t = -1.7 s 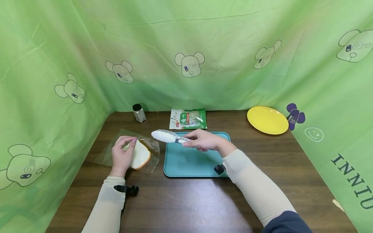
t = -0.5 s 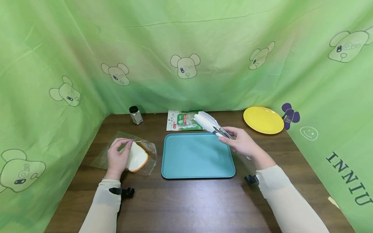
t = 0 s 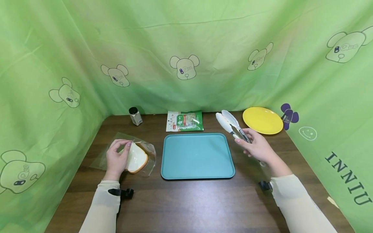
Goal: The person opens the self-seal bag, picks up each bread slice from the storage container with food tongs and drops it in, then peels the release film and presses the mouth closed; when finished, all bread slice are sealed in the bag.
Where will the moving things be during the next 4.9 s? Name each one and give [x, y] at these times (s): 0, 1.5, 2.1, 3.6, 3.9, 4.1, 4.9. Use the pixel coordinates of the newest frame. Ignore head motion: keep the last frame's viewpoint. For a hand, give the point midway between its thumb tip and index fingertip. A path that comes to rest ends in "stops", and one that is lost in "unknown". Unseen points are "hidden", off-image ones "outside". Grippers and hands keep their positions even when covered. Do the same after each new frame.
white and steel food tongs: [242, 137] [271, 161] stops
right hand: [241, 136] [274, 157] [272, 160] [258, 146] [248, 145] [238, 144] [210, 137]

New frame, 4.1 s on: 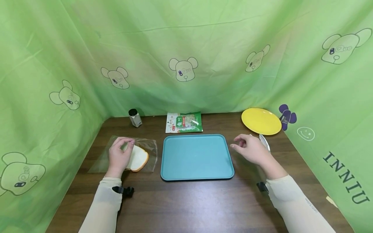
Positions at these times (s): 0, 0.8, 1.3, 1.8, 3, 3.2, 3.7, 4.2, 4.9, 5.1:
left hand: [134, 141] [137, 143] [138, 144] [138, 144] [140, 145] [141, 145] [142, 146] [143, 147] [147, 149] [147, 146]
right hand: [236, 145] [209, 137] [196, 135] [182, 137] [161, 142] stops

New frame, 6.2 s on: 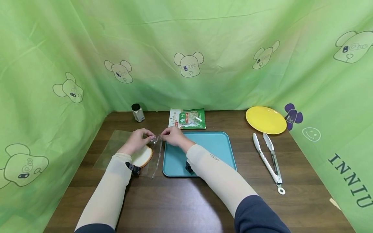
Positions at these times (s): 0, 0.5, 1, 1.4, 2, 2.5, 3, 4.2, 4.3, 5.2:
thin clear release film strip: hidden hidden hidden hidden hidden [160, 152] [160, 150] [168, 152] [171, 155] [204, 181]
right hand: [162, 137] [160, 138] [162, 138] [160, 135] [161, 136] [164, 135] [168, 134] [195, 138] [199, 138] [231, 174]

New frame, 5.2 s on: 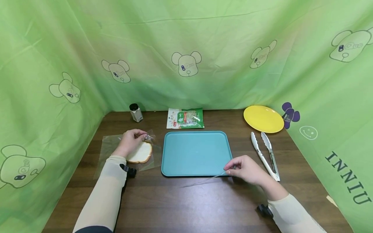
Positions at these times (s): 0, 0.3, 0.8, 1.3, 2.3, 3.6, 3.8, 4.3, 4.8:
clear self-seal bag with bread: [133, 153] [133, 153] [133, 153] [133, 153] [131, 151] [128, 149] [129, 150] [135, 148] [143, 147]
thin clear release film strip: [203, 181] [211, 184] [220, 186] [224, 187] [216, 185] stops
left hand: [147, 135] [147, 135] [147, 136] [147, 136] [140, 132] [126, 130] [127, 129] [129, 127] [136, 124]
right hand: [229, 173] [237, 179] [246, 183] [250, 183] [244, 172] [207, 168] [199, 168] [180, 159] [173, 152]

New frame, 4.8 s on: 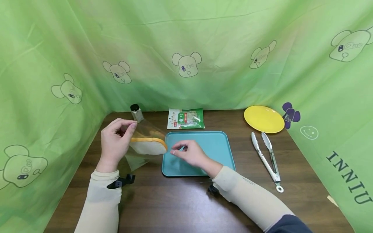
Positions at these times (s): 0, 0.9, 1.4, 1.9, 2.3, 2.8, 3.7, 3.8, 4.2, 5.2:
clear self-seal bag with bread: [144, 146] [174, 150] [195, 169] [198, 172] [197, 168] [199, 165] [198, 164] [199, 164] [198, 164] [200, 167]
left hand: [137, 124] [145, 134] [159, 152] [168, 154] [169, 147] [169, 143] [169, 141] [169, 141] [169, 141] [167, 149]
right hand: [173, 152] [207, 144] [234, 158] [231, 158] [228, 148] [230, 144] [229, 141] [229, 141] [229, 140] [231, 144]

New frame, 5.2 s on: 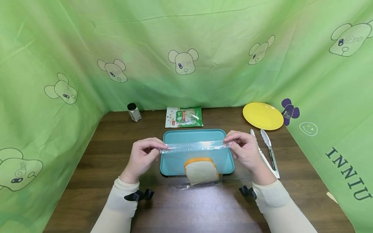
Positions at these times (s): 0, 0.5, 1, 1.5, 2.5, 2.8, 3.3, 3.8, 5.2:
clear self-seal bag with bread: [198, 167] [197, 166] [196, 166] [197, 165] [193, 166] [193, 166] [192, 167] [191, 169] [189, 167]
right hand: [229, 143] [229, 143] [226, 145] [228, 139] [214, 140] [195, 143] [178, 148] [175, 149] [204, 149]

